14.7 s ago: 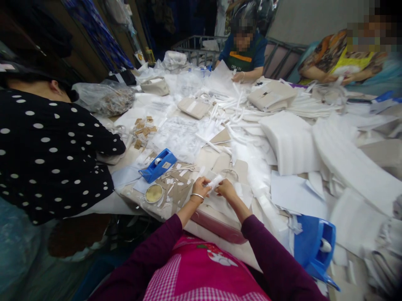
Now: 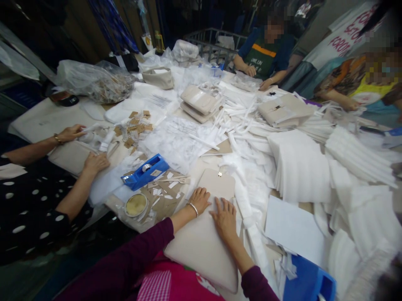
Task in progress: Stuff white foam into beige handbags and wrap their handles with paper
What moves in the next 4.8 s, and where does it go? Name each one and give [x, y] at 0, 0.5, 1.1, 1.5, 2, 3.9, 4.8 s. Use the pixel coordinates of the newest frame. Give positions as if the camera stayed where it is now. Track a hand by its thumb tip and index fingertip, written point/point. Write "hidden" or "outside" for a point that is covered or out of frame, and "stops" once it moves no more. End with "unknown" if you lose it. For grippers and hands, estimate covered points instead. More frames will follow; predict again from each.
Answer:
translucent white paper sheet: [207, 213] [210, 213] [210, 213] [210, 214] [212, 218] [207, 225] [210, 226]
left hand: [211, 203]/[210, 198] [211, 206]/[206, 195] [211, 206]/[206, 196] [207, 195]/[207, 196] [211, 208]/[216, 200] [203, 215]/[202, 198] [205, 220]/[203, 193]
right hand: [214, 211]/[216, 199] [219, 209]/[223, 202] [220, 211]/[224, 204] [224, 208]/[219, 201] [221, 209]/[218, 202] [210, 223]/[217, 227] [208, 226]/[217, 227]

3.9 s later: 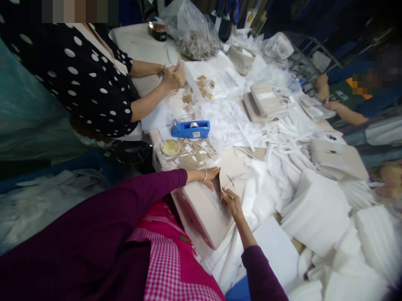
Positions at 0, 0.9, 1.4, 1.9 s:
left hand: [216, 186]/[221, 174] [214, 190]/[223, 171] [211, 193]/[222, 174] [207, 188]/[220, 173]
right hand: [224, 193]/[226, 200] [219, 194]/[224, 199] [218, 196]/[217, 198] [215, 192]/[213, 191]

